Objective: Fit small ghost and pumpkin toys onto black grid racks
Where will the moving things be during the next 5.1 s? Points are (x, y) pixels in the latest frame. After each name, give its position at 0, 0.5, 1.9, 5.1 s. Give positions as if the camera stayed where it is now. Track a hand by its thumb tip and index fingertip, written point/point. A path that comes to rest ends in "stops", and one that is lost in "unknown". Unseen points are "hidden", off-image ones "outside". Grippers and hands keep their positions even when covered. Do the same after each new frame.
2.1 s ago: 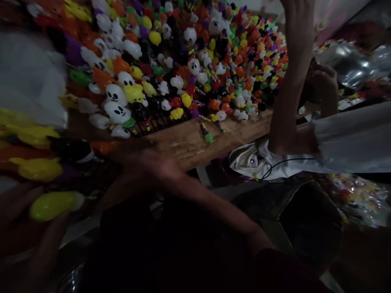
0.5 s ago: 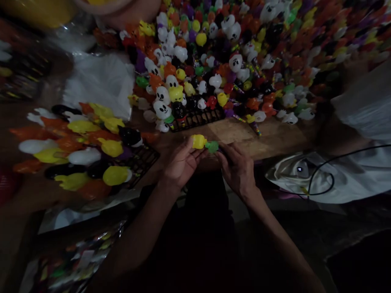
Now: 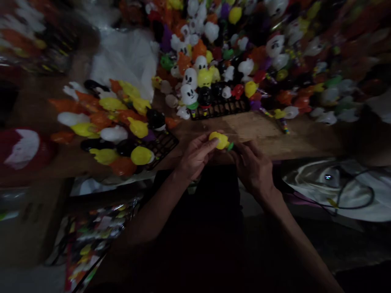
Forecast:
yellow figure toy head: (219, 141) (211, 146) (206, 127) (163, 184)
toy stick with green collar: (230, 147) (223, 150) (218, 135) (138, 180)
left hand: (224, 140)/(224, 134) (216, 138)/(218, 138) (239, 123)/(237, 125) (145, 165)/(146, 138)
right hand: (232, 151)/(228, 144) (224, 154)/(221, 141) (300, 67)/(296, 84) (160, 152)/(159, 152)

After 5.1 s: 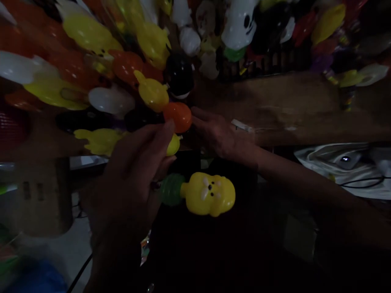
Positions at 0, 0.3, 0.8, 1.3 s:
yellow figure toy head: (210, 195) (210, 184) (220, 157) (227, 138)
toy stick with green collar: (172, 190) (176, 182) (205, 167) (223, 157)
orange pumpkin toy: (178, 117) (187, 126) (183, 118) (183, 118)
left hand: (172, 159)/(176, 120) (173, 158)/(163, 122) unknown
right hand: (180, 133)/(176, 131) (177, 134)/(170, 127) (212, 134)/(199, 125) (227, 167)/(224, 163)

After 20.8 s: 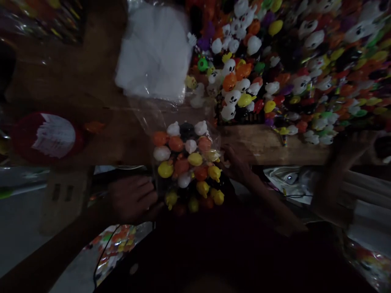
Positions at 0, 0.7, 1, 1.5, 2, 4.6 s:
yellow figure toy head: (218, 197) (220, 198) (221, 196) (222, 194) (223, 193) (192, 144)
black grid rack filled with toys: (188, 167) (192, 167) (193, 166) (195, 165) (193, 161) (191, 109)
clear plastic bag: (180, 134) (187, 129) (189, 128) (187, 127) (187, 130) (189, 105)
left hand: (159, 195)/(155, 197) (212, 143)/(216, 133) (211, 144)/(218, 132) (223, 158)/(224, 130) (149, 162)/(153, 150) (60, 139)/(56, 137)
right hand: (217, 160)/(217, 153) (221, 155)/(218, 154) (218, 150)/(217, 146) (223, 149)/(218, 148) (230, 157)/(230, 151) unknown

